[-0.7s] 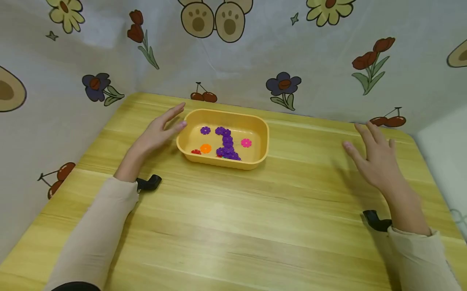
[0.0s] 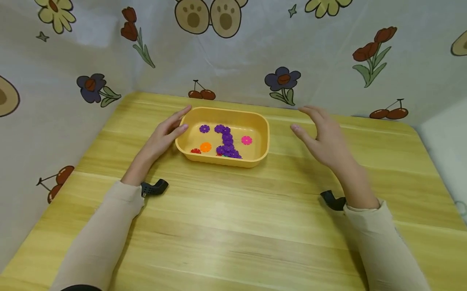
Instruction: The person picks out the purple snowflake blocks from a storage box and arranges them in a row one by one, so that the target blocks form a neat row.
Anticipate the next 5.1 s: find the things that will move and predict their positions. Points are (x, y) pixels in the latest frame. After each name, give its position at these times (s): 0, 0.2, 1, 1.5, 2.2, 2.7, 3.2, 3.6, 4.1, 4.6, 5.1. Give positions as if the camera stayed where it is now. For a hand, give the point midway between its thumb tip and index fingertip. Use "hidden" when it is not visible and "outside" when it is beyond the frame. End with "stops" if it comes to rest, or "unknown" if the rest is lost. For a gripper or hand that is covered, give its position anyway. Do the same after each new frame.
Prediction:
purple snowflake block: (228, 141) (228, 141) (228, 141) (228, 141) (228, 140) (233, 137) (239, 124) (258, 107) (278, 116) (278, 128) (279, 129)
right hand: (299, 116) (280, 116) (241, 134) (227, 142) (231, 142) (234, 137) (239, 122) (261, 102) (282, 112) (282, 126) (283, 128)

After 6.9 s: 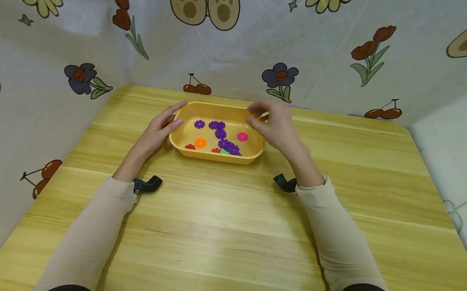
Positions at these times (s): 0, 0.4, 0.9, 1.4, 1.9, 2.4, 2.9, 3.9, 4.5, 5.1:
purple snowflake block: (223, 143) (223, 143) (223, 143) (223, 141) (222, 142) (226, 135) (237, 120) (287, 122) (287, 128) (287, 129)
right hand: (251, 116) (232, 134) (223, 143) (224, 142) (222, 143) (224, 139) (237, 123) (291, 122) (292, 127) (282, 117)

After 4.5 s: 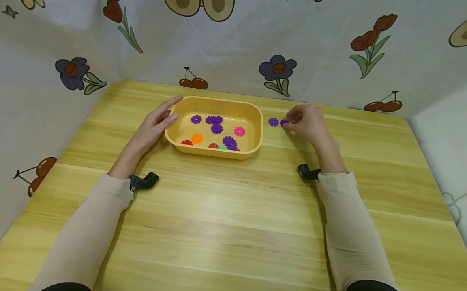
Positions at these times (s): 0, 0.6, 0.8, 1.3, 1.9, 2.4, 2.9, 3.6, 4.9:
purple snowflake block: (217, 120) (217, 120) (217, 120) (217, 120) (217, 121) (217, 122) (219, 126) (219, 128) (233, 111)
right hand: (290, 121) (279, 111) (270, 111) (247, 113) (218, 115) (216, 127) (219, 128) (220, 129) (233, 113)

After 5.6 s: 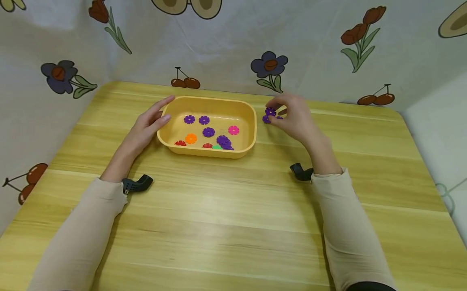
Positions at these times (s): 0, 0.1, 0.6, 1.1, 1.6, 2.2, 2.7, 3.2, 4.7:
purple snowflake block: (271, 112) (277, 112) (290, 122) (290, 122) hidden hidden (289, 122) stops
purple snowflake block: (209, 132) (209, 132) (209, 132) (209, 132) (209, 132) (209, 132) (209, 132) (209, 132) (218, 115)
right hand: (272, 112) (278, 113) (293, 121) (293, 121) (285, 113) (254, 106) (222, 112) (207, 130) (217, 115)

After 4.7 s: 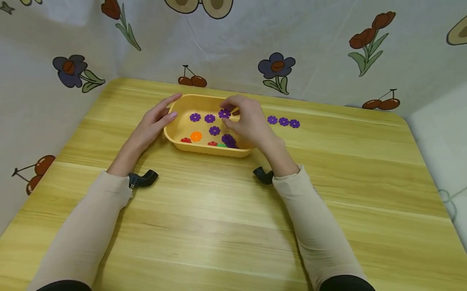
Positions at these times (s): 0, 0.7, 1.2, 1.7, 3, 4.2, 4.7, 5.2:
purple snowflake block: (225, 114) (263, 106) (297, 112) (307, 122) hidden (306, 124) stops
right hand: (223, 114) (264, 106) (299, 111) (310, 120) (298, 111) (237, 112) (214, 128) (214, 131)

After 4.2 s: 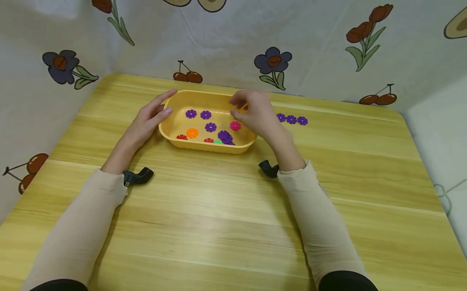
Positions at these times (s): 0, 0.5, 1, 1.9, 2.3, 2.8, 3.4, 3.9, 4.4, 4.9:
purple snowflake block: (211, 127) (211, 127) (210, 126) (222, 112) (237, 106) (279, 104) (314, 112) (315, 120) stops
right hand: (233, 108) (210, 125) (210, 128) (220, 114) (237, 107) (279, 104) (315, 112) (316, 119) (316, 118) (314, 109)

